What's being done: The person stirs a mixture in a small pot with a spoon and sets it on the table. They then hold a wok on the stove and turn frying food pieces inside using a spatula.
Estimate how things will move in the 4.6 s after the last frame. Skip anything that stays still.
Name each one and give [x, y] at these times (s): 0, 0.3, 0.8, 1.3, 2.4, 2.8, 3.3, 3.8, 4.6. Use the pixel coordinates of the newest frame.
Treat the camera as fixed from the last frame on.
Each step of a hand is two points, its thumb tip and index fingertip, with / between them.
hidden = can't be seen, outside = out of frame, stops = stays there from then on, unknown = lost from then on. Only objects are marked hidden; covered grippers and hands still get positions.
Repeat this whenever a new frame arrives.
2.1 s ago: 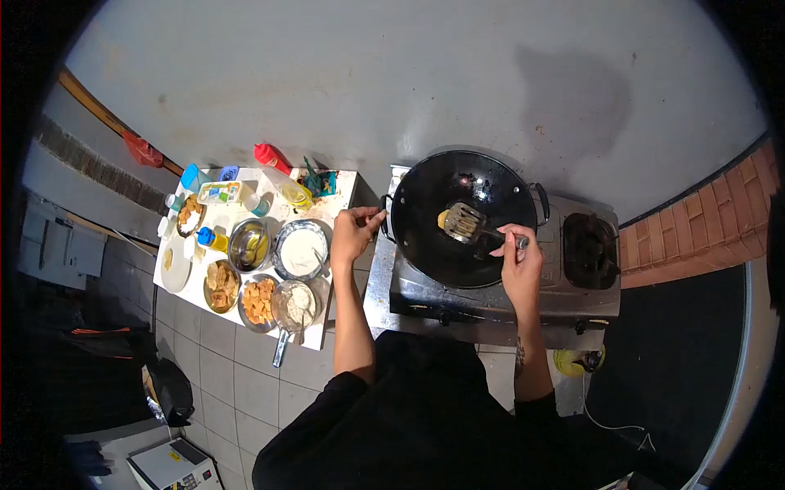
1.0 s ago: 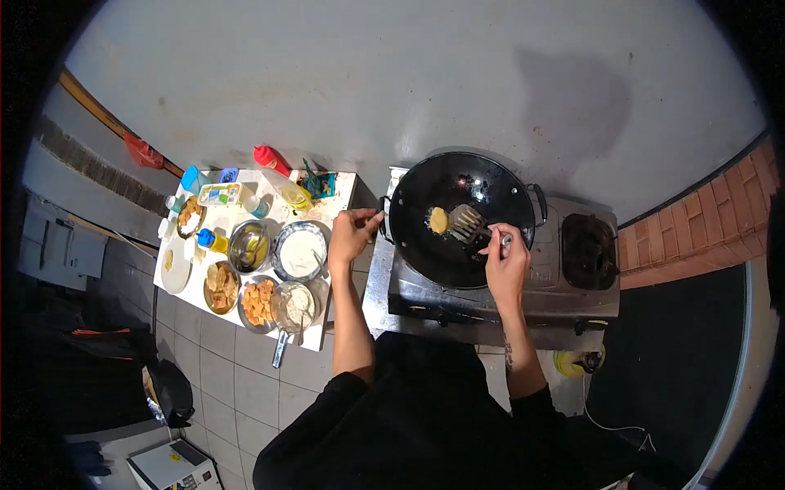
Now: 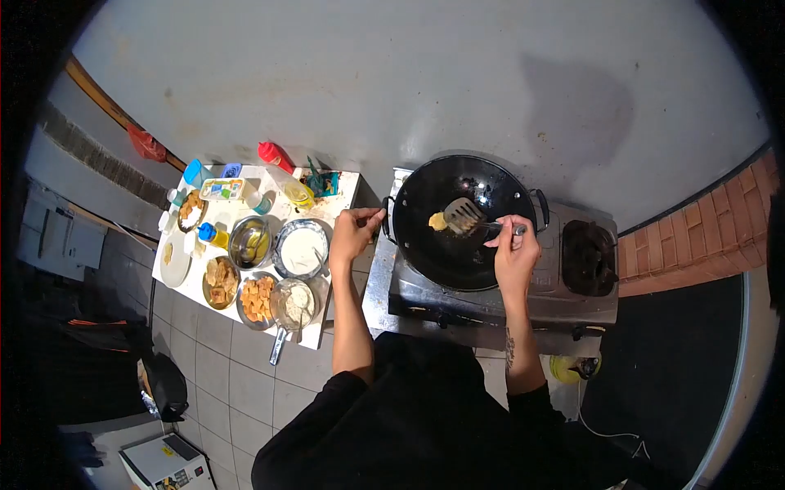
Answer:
slotted metal spatula: [485, 224] [483, 234] [487, 229] [493, 244] [482, 225] [492, 243] [495, 229] [498, 218] [494, 240]
golden battered food piece: [437, 222] [439, 221] [444, 230] [447, 228] [445, 225] [452, 217] [464, 215] [469, 218] [458, 236]
golden battered food piece: [464, 218] [469, 222] [468, 220] [472, 213] [466, 214] [469, 208] [474, 195] [469, 193] [461, 210]
right hand: [505, 222]/[503, 219] [504, 228]/[502, 229] [507, 234]/[507, 231] [500, 238]/[502, 238] [498, 229]/[498, 225] [515, 242]/[513, 240] [517, 238]/[517, 232] [523, 229]/[521, 224] [518, 242]/[515, 240]

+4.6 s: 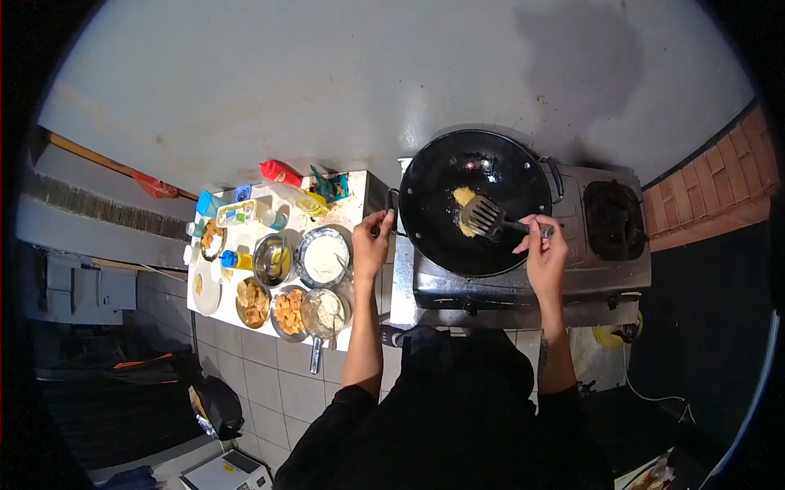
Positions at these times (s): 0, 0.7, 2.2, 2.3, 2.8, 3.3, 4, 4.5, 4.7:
golden battered food piece: [465, 197] [479, 199] [483, 218] [480, 225] [465, 214] [460, 210] [493, 215] [486, 212] [483, 218]

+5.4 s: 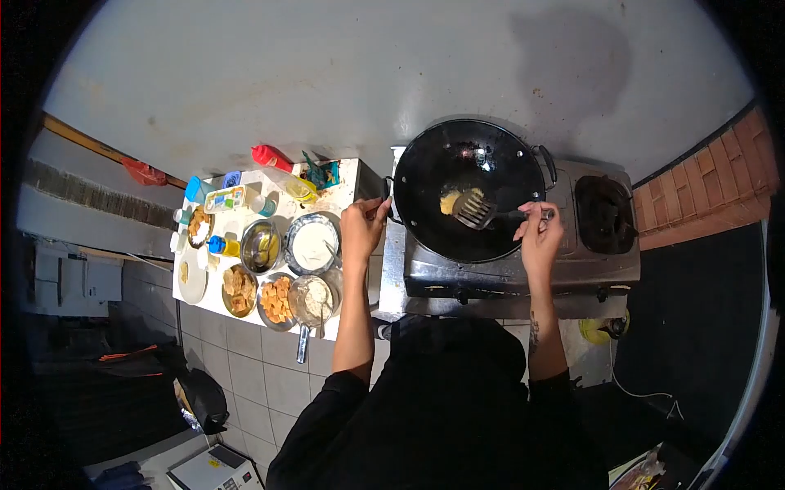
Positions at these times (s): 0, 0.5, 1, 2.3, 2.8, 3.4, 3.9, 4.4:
slotted metal spatula: [498, 214] [492, 215] [506, 210] [501, 215] [486, 209] [496, 198] [505, 199] [495, 197]
golden battered food piece: [471, 198] [472, 196] [482, 185] [467, 205] [460, 193] [462, 192] [463, 189] [472, 191]
right hand: [535, 205]/[530, 209] [519, 209]/[515, 212] [533, 203]/[529, 206] [541, 198]/[535, 202] [521, 201]/[516, 202] [542, 202]/[536, 199] [528, 213]/[525, 209] [514, 215]/[512, 209]

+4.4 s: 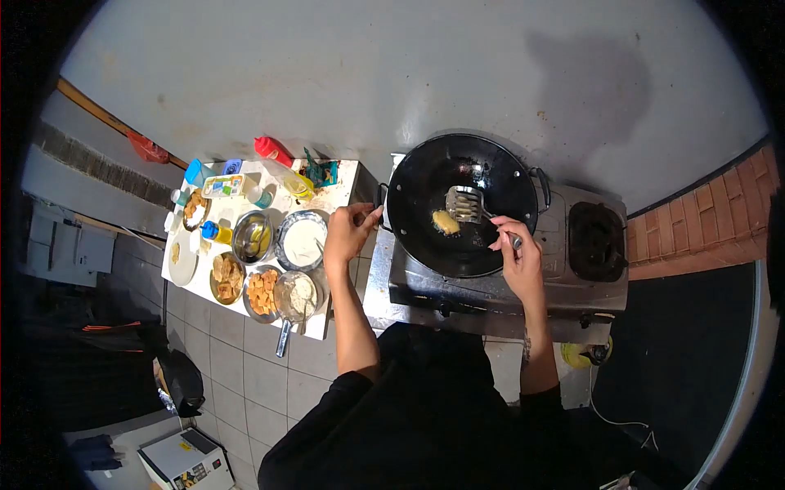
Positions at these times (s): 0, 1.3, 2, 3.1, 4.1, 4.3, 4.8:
slotted metal spatula: [486, 216] [479, 225] [487, 228] [494, 214] [473, 208] [473, 207] [505, 208]
golden battered food piece: [464, 207] [454, 210] [459, 205] [452, 203] [432, 199] [434, 197] [453, 195]
right hand: [502, 234]/[501, 229] [505, 237]/[503, 232] [510, 228]/[509, 227] [512, 209]/[510, 208] [499, 204]/[498, 203] [497, 204]/[495, 202] [521, 204]/[520, 203]

